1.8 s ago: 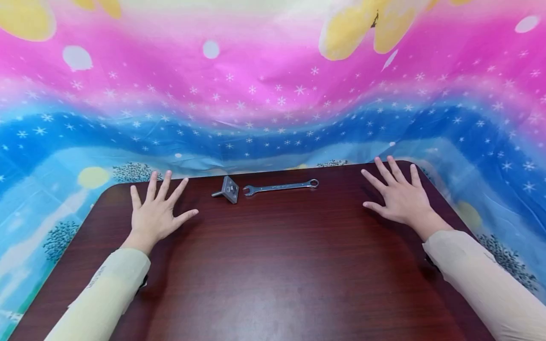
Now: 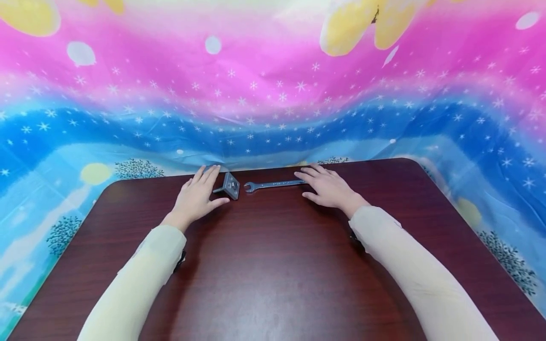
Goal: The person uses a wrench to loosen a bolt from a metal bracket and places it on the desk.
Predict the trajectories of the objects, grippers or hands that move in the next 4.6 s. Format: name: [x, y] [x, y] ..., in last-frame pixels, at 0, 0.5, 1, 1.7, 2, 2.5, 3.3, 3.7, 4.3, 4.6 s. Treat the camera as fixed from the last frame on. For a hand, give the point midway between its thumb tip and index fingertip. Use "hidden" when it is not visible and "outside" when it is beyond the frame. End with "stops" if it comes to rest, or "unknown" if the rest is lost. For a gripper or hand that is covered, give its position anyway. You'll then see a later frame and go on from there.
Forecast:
square metal bracket with bolt: [230, 187] [230, 187] [232, 186] [231, 186] [231, 185] [231, 185] [243, 191] [244, 191] [247, 204] [250, 205]
silver combination wrench: [282, 184] [282, 184] [281, 189] [281, 191] [282, 190] [283, 194] [287, 185] [289, 188] [289, 206] [293, 209]
left hand: [226, 183] [229, 183] [233, 185] [235, 183] [236, 182] [236, 184] [249, 190] [250, 192] [253, 207] [257, 208]
right hand: [302, 184] [294, 187] [295, 189] [295, 192] [296, 193] [294, 197] [298, 189] [305, 195] [306, 212] [310, 216]

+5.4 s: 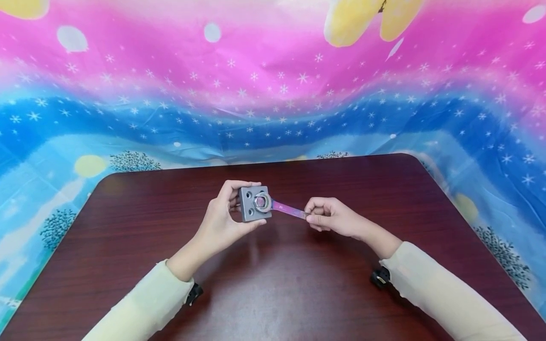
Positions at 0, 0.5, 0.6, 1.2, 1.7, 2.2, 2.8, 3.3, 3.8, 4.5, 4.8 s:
square metal bracket with bolt: [255, 203] [264, 223] [266, 231] [265, 229] [257, 201] [254, 198] [259, 206] [264, 240] [261, 223] [254, 188] [253, 187]
silver combination wrench: [294, 212] [299, 221] [300, 223] [311, 211] [305, 210] [296, 214] [296, 211] [296, 227] [306, 215] [293, 204] [291, 205]
left hand: [261, 205] [272, 226] [274, 235] [273, 233] [263, 201] [260, 197] [266, 208] [272, 244] [268, 225] [260, 187] [259, 186]
right hand: [310, 221] [314, 224] [315, 225] [327, 210] [322, 221] [313, 225] [312, 217] [312, 224] [321, 217] [307, 215] [305, 217]

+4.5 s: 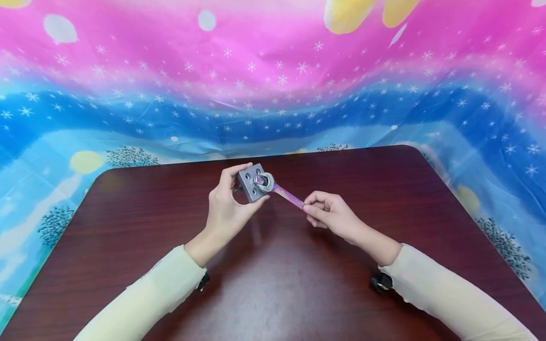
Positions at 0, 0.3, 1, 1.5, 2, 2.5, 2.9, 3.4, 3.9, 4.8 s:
square metal bracket with bolt: [253, 183] [252, 182] [260, 194] [267, 221] [261, 197] [250, 176] [252, 174] [256, 187] [267, 236] [249, 194]
silver combination wrench: [293, 199] [291, 200] [294, 201] [295, 206] [312, 191] [298, 181] [289, 190] [292, 196] [300, 218] [296, 189]
left hand: [259, 181] [258, 181] [267, 196] [273, 222] [267, 199] [256, 174] [259, 172] [262, 188] [273, 236] [255, 195]
right hand: [307, 210] [305, 212] [307, 206] [309, 202] [321, 196] [312, 193] [303, 202] [308, 204] [315, 213] [312, 195]

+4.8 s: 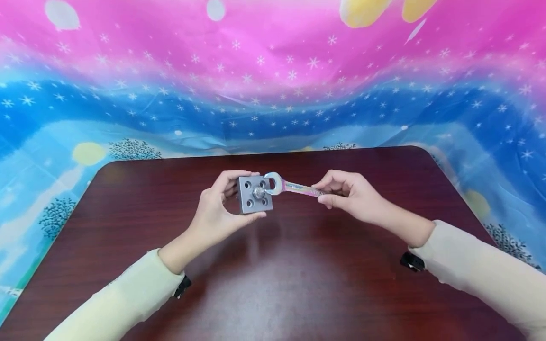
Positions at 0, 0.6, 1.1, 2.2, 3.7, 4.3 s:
square metal bracket with bolt: [255, 194] [250, 179] [247, 178] [266, 226] [244, 179] [244, 180]
silver combination wrench: [303, 189] [289, 197] [286, 196] [298, 206] [288, 192] [285, 198]
left hand: [261, 196] [256, 178] [253, 177] [273, 228] [250, 178] [251, 180]
right hand: [320, 196] [304, 209] [299, 212] [313, 202] [302, 202] [298, 210]

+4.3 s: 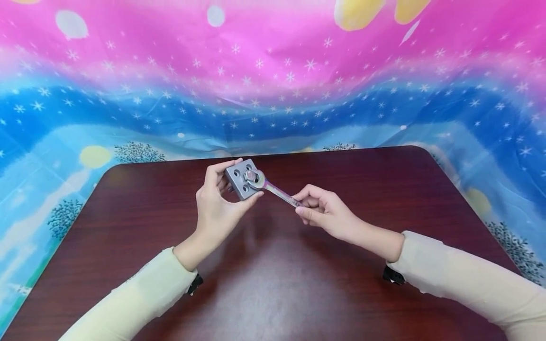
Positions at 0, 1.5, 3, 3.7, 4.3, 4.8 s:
square metal bracket with bolt: [244, 179] [270, 229] [246, 184] [242, 178] [252, 199] [262, 241]
silver combination wrench: [284, 196] [304, 202] [287, 197] [279, 197] [288, 200] [291, 220]
left hand: [250, 178] [277, 233] [250, 182] [247, 176] [258, 202] [268, 243]
right hand: [297, 208] [315, 200] [300, 207] [292, 209] [301, 204] [303, 215]

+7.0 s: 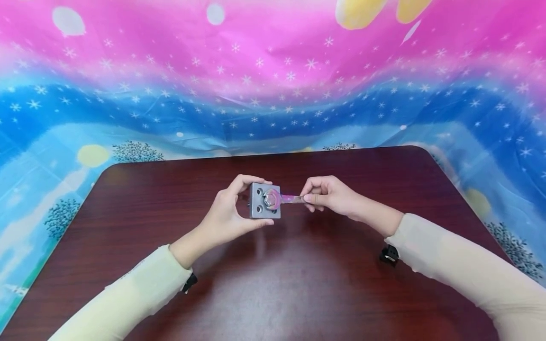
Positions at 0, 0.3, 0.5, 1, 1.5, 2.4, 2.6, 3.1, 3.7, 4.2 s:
square metal bracket with bolt: [265, 201] [270, 215] [272, 227] [269, 227] [260, 203] [250, 183] [249, 183] [257, 193] [271, 228] [262, 207]
silver combination wrench: [296, 199] [300, 204] [301, 210] [306, 204] [311, 188] [293, 195] [288, 197] [290, 201] [300, 208] [312, 188]
left hand: [272, 204] [277, 218] [280, 231] [276, 231] [266, 207] [256, 182] [256, 182] [262, 193] [278, 232] [269, 210]
right hand: [306, 200] [308, 202] [309, 206] [316, 199] [321, 187] [302, 198] [298, 201] [299, 203] [309, 204] [321, 185]

